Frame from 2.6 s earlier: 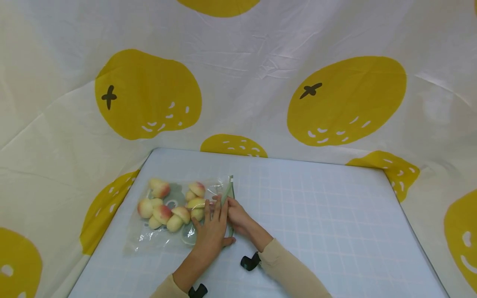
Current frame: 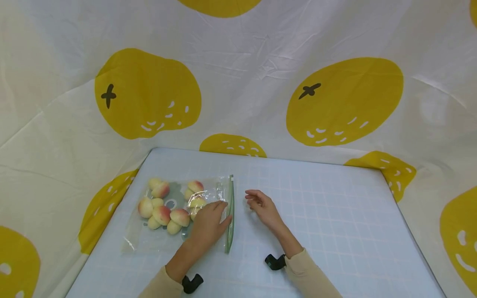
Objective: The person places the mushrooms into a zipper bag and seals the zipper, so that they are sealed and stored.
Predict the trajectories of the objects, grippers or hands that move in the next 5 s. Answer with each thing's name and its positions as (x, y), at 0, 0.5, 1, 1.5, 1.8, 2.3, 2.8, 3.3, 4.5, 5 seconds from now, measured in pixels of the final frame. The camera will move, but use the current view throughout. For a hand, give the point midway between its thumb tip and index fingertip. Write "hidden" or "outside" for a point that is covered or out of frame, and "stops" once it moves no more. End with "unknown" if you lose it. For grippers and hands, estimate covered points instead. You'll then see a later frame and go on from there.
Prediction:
left hand: (228, 212) (227, 186) (230, 168) (228, 176) stops
right hand: (247, 198) (246, 196) (244, 194) (244, 186) (239, 181) (234, 179) (232, 180) (231, 180) (231, 184) (231, 188)

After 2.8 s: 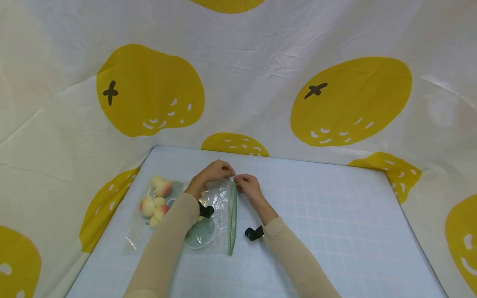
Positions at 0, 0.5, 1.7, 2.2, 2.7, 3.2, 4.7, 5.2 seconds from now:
right hand: (234, 179) (234, 180) (234, 184) (234, 188) (233, 192) (234, 197) (232, 218) (233, 228)

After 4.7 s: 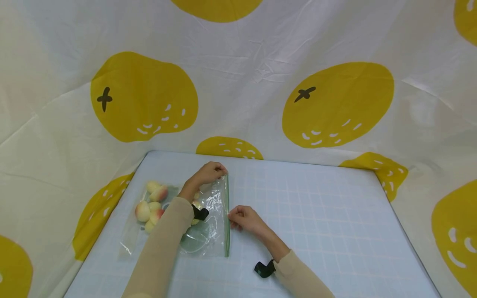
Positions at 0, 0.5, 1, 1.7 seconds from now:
right hand: (227, 219) (228, 230) (229, 243) unknown

